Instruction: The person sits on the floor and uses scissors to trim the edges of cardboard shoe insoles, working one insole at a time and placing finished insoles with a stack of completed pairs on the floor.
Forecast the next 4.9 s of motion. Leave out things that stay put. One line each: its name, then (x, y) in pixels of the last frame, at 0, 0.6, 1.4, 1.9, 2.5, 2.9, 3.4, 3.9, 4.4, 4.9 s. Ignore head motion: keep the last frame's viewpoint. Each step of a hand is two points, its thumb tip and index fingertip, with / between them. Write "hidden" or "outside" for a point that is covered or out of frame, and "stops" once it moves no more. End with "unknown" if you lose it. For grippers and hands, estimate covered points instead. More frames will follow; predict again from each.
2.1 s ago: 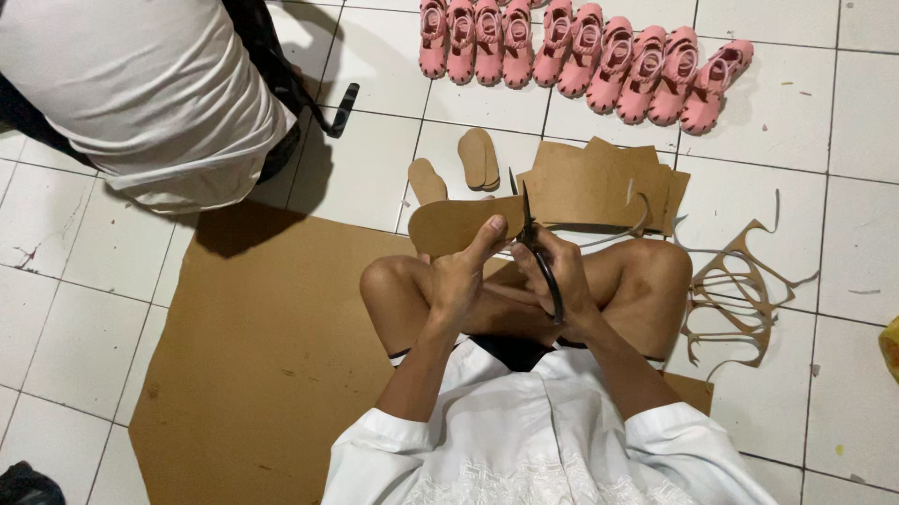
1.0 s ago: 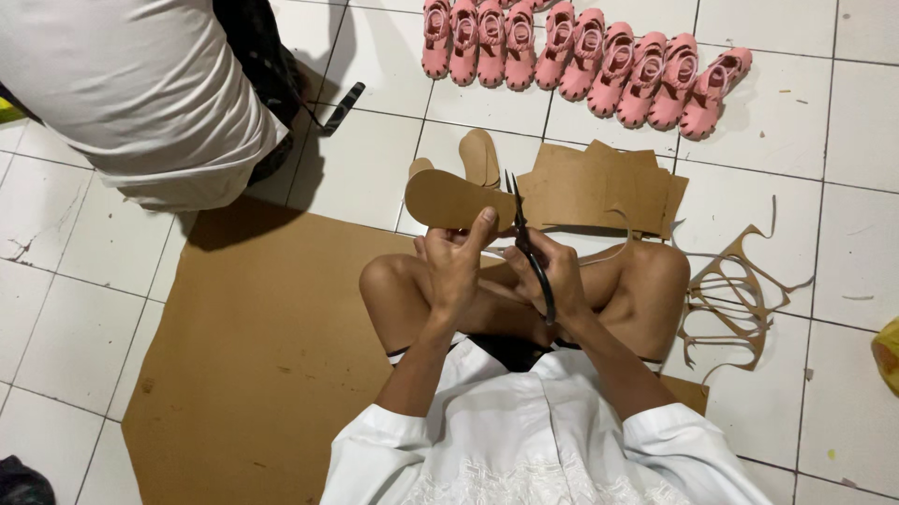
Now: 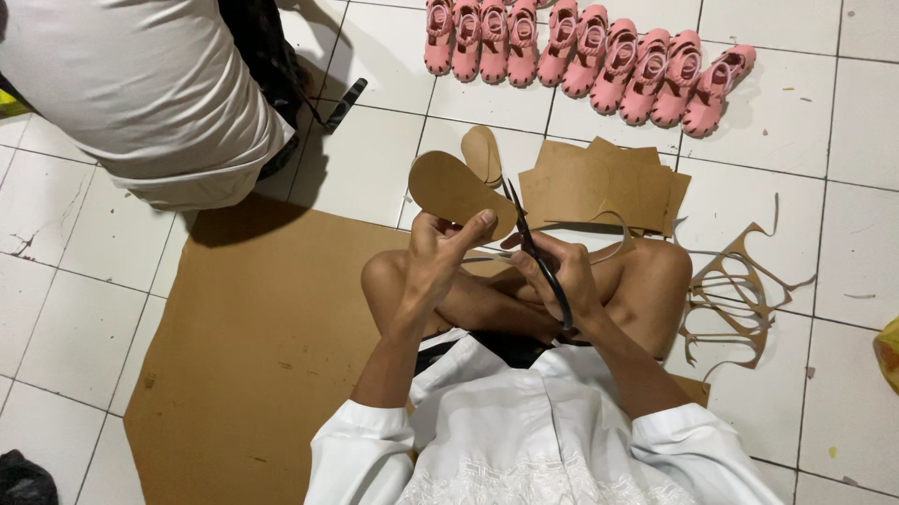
black scissors: (528, 241) (527, 244) (528, 246) (529, 252) (552, 247) (545, 258) (549, 268) (581, 240) (535, 258) (535, 267)
brown cardboard insole: (459, 195) (460, 187) (461, 181) (459, 185) (433, 215) (435, 233) (434, 237) (433, 209) (439, 225) (438, 230)
left hand: (489, 215)/(488, 211) (485, 214)/(484, 210) (483, 213)/(478, 208) (480, 217)/(475, 210) (464, 213)/(462, 199) (479, 237)/(468, 230) (477, 252)/(466, 232) (457, 219)/(456, 207) (466, 233)/(454, 212) (464, 238)/(460, 215)
right hand: (511, 254)/(513, 251) (515, 261)/(515, 262) (515, 264)/(518, 266) (513, 267)/(521, 273) (534, 258)/(537, 259) (529, 291)/(543, 244) (540, 296)/(553, 255) (555, 259)/(564, 242) (511, 287)/(536, 245) (513, 298)/(535, 264)

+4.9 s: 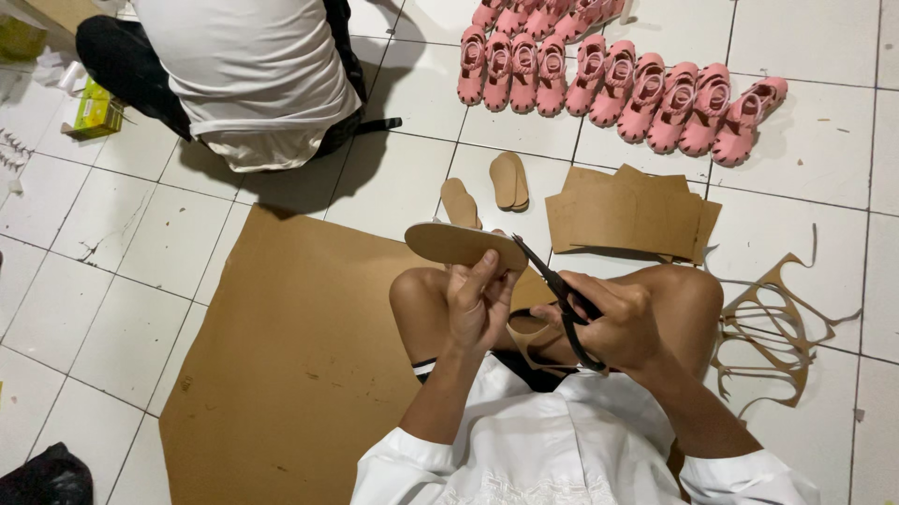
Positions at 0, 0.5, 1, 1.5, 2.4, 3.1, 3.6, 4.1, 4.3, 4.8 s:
black scissors: (558, 286) (596, 258) (577, 305) (600, 297) (611, 325) (599, 342) (598, 336) (591, 333) (591, 338) (591, 352)
brown cardboard insole: (464, 247) (509, 243) (518, 248) (517, 262) (496, 247) (508, 242) (456, 203) (464, 194) (435, 193) (435, 198)
left hand: (489, 255)/(485, 234) (522, 259)/(509, 257) (537, 265)/(494, 214) (510, 259)/(519, 218) (517, 274)/(475, 253) (520, 250)/(502, 213) (474, 201)/(433, 201) (480, 196)/(446, 191) (459, 202)/(403, 193) (543, 299)/(533, 274)
right hand: (535, 316)/(557, 284) (559, 276)/(570, 258) (547, 299)/(567, 284) (563, 301)/(576, 285) (582, 326)/(591, 316) (572, 339)/(580, 332) (570, 337)/(578, 329) (563, 334)/(573, 328) (564, 342)/(574, 332) (561, 350)/(573, 340)

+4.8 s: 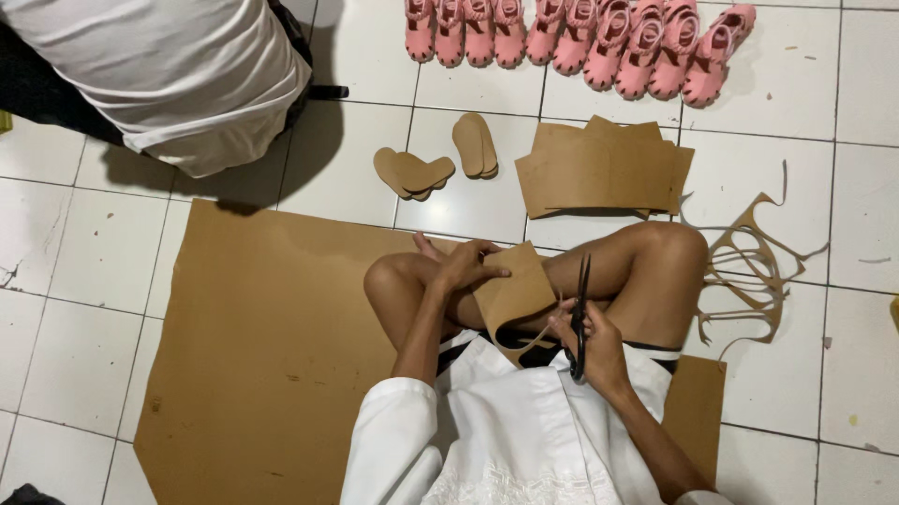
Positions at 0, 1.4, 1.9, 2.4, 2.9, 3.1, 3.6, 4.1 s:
black scissors: (579, 317) (635, 297) (596, 321) (622, 216) (630, 234) (568, 261) (562, 245) (562, 249)
cardboard sheet with insole outlines and cutouts: (514, 288) (517, 242) (503, 153) (554, 206) (503, 139) (505, 135) (512, 149) (512, 157)
left hand: (527, 270)/(512, 244) (504, 226)/(498, 227) (486, 184)/(480, 169) (538, 229)/(532, 204) (506, 169)/(497, 149) (498, 163)/(493, 141) (500, 181)/(501, 159) (502, 189)/(498, 161)
right hand: (549, 319)/(559, 307) (606, 285)/(621, 275) (576, 320)/(589, 295) (580, 212)/(597, 223) (606, 234)/(621, 215) (555, 269)/(548, 257) (545, 252)/(542, 225) (547, 257)/(552, 254)

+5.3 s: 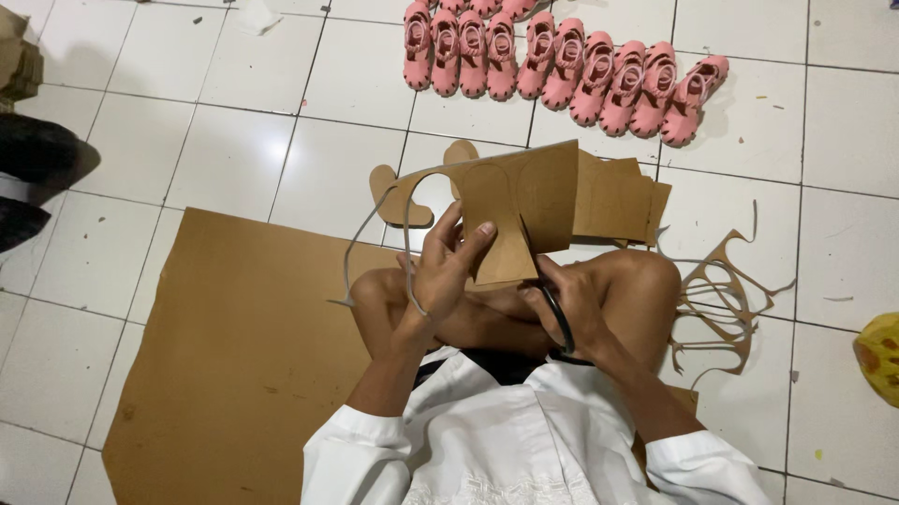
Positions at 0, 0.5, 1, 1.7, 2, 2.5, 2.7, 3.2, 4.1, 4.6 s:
black scissors: (544, 285) (548, 284) (545, 286) (551, 293) (556, 299) (555, 289) (552, 289) (547, 285) stops
cardboard sheet with insole outlines and cutouts: (508, 210) (514, 217) (510, 224) (518, 243) (519, 244) (526, 258) (524, 260) (520, 267) (502, 285) (494, 285)
left hand: (489, 229)/(490, 203) (500, 239)/(502, 214) (493, 218)/(491, 204) (502, 230)/(484, 253) (501, 231)/(497, 234) (509, 242)/(498, 260) (510, 245)/(499, 261) (510, 251)/(510, 245) (510, 261)/(503, 259) (508, 259)/(505, 247)

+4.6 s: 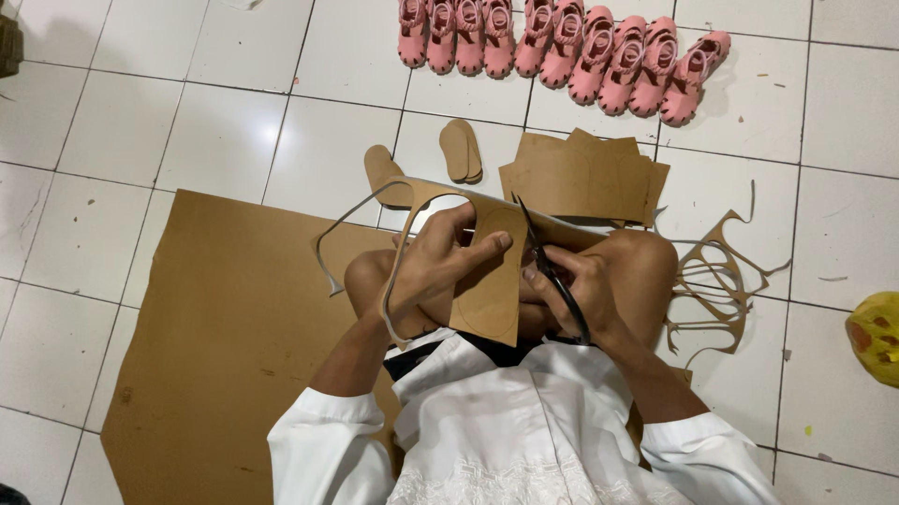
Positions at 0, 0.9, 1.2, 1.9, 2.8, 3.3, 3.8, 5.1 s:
black scissors: (544, 264) (525, 218) (527, 221) (532, 231) (526, 232) (526, 235) (528, 237) (532, 241)
cardboard sheet with insole outlines and cutouts: (492, 264) (465, 219) (464, 223) (457, 222) (453, 215) (452, 212) (453, 209) (453, 183)
left hand: (506, 238)/(502, 226) (488, 200)/(463, 175) (489, 209)/(463, 180) (487, 214)/(471, 178) (487, 214)/(484, 206) (486, 214)/(481, 206) (489, 216)/(486, 197) (485, 212)/(465, 203)
right hand: (528, 270)/(531, 264) (507, 225)/(511, 240) (508, 226)/(510, 238) (516, 239)/(508, 235) (509, 241)/(511, 249) (510, 244)/(517, 259) (512, 248)/(512, 243) (515, 247)/(513, 243)

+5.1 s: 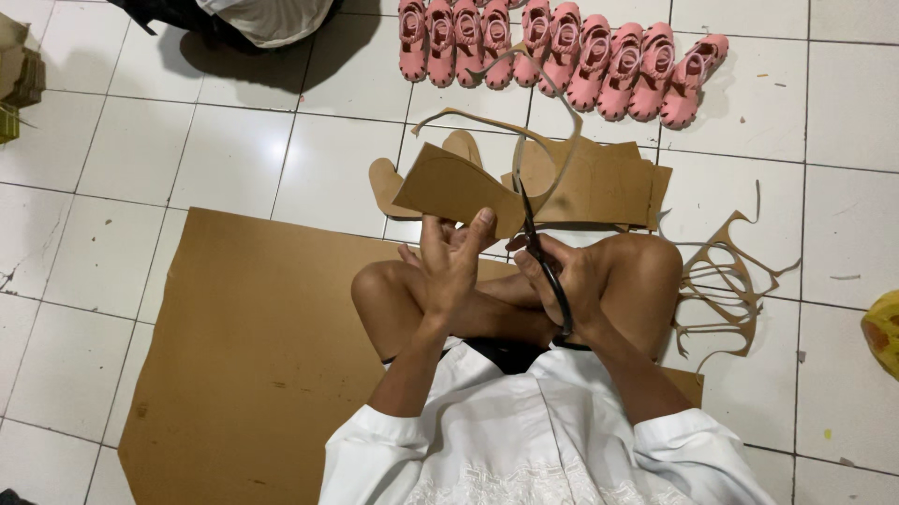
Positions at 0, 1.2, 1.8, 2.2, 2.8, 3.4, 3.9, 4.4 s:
black scissors: (534, 247) (531, 261) (532, 259) (533, 259) (525, 266) (538, 276) (536, 281) (537, 273)
cardboard sheet with insole outlines and cutouts: (455, 192) (461, 181) (474, 195) (478, 194) (473, 205) (483, 217) (483, 221) (494, 243)
left hand: (487, 220)/(467, 211) (474, 204)/(468, 189) (487, 214)/(481, 197) (491, 213)/(481, 186) (476, 215)/(469, 201) (490, 224)/(484, 205) (480, 204)/(478, 200) (489, 228)/(488, 214)
right hand: (517, 254)/(515, 249) (515, 270)/(519, 266) (516, 266)/(523, 269) (519, 269)/(522, 266) (515, 277)/(510, 254) (517, 274)/(515, 247) (520, 276)/(515, 256) (527, 274)/(521, 268)

